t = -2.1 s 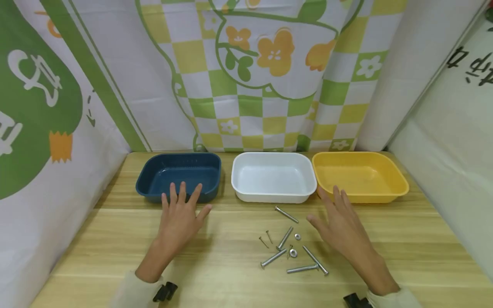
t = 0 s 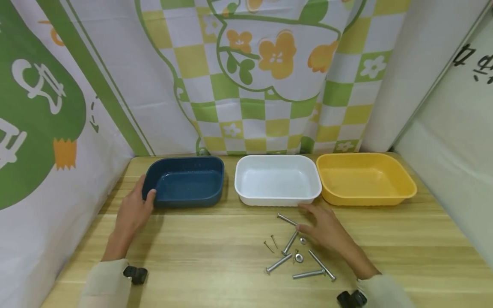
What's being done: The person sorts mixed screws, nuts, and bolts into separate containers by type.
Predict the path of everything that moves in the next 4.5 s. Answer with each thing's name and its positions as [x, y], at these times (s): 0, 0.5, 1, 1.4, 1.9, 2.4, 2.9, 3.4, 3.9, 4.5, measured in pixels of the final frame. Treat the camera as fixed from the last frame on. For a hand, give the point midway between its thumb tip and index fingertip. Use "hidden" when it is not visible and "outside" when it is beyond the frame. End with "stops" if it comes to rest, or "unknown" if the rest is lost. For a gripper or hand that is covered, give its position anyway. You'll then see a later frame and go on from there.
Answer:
slim silver bolt: [287, 220] [287, 220] [286, 219] [284, 219] [268, 218] [250, 200] [226, 192] [210, 186] [199, 186] [194, 194]
right hand: [300, 213] [295, 215] [291, 219] [293, 218] [277, 218] [259, 201] [236, 191] [219, 187] [207, 187] [204, 191]

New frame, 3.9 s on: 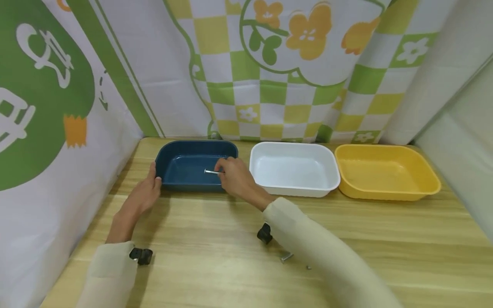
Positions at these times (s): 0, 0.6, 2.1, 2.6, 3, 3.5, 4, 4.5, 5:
slim silver bolt: [213, 172] [208, 179] hidden [207, 180] [207, 180] hidden hidden hidden hidden
silver bolt: [304, 236] [304, 236] [304, 236] [304, 236] [304, 236] [304, 236] [304, 236] [304, 233] [299, 227]
right hand: [221, 172] [217, 177] [255, 193] [276, 205] [290, 212] [305, 220] [306, 229] [305, 234] [300, 227]

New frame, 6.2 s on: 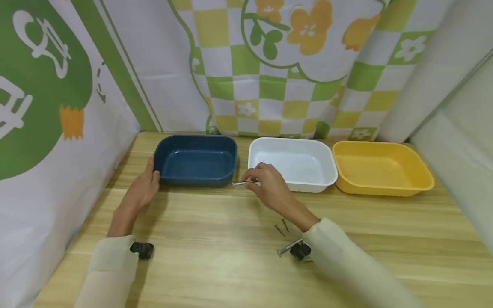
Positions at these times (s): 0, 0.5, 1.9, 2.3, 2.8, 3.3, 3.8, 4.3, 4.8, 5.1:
silver bolt: [246, 182] [232, 174] [210, 171] [212, 172] stops
right hand: [247, 184] [233, 174] [213, 171] [213, 172] [217, 170] [238, 178] [259, 184] [284, 193] [310, 201] [322, 210]

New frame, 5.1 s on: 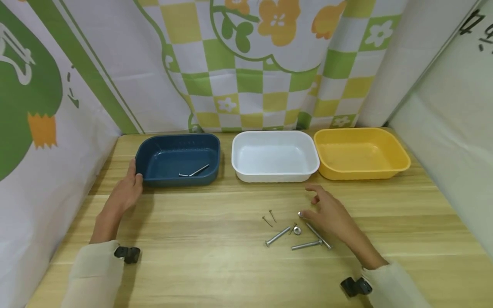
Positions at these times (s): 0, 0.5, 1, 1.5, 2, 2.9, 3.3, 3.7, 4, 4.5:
long silver bolt: [318, 235] [318, 235] [317, 234] [316, 228] [323, 223] [277, 193] [258, 184] [234, 173] [223, 170] [207, 168]
right hand: [306, 198] [319, 220] [321, 233] [324, 230] [328, 224] [284, 193] [264, 183] [242, 173] [231, 170] [215, 168]

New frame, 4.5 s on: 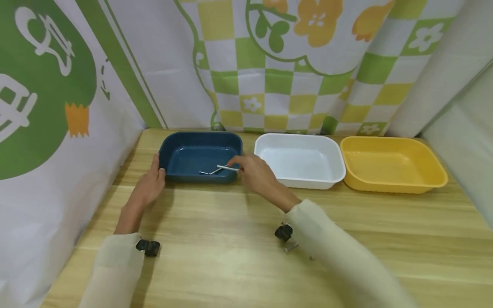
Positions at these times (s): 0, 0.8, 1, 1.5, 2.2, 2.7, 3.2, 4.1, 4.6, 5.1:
long silver bolt: [229, 168] [215, 169] [220, 170] [231, 172] stops
right hand: [237, 168] [226, 168] [226, 167] [230, 165] [247, 175] [266, 185] [290, 192] [327, 223] [337, 241] [338, 254]

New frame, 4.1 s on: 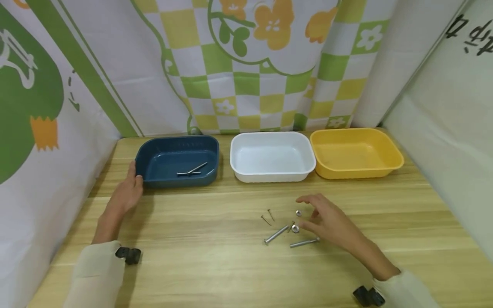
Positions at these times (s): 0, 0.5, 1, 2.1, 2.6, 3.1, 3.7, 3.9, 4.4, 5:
long silver bolt: [304, 242] [304, 242] [304, 242] [300, 242] [290, 222] [268, 188] [236, 171] [224, 168] [203, 168] [202, 171]
right hand: [301, 211] [311, 227] [313, 239] [309, 239] [299, 221] [280, 188] [247, 171] [235, 168] [215, 167] [214, 162]

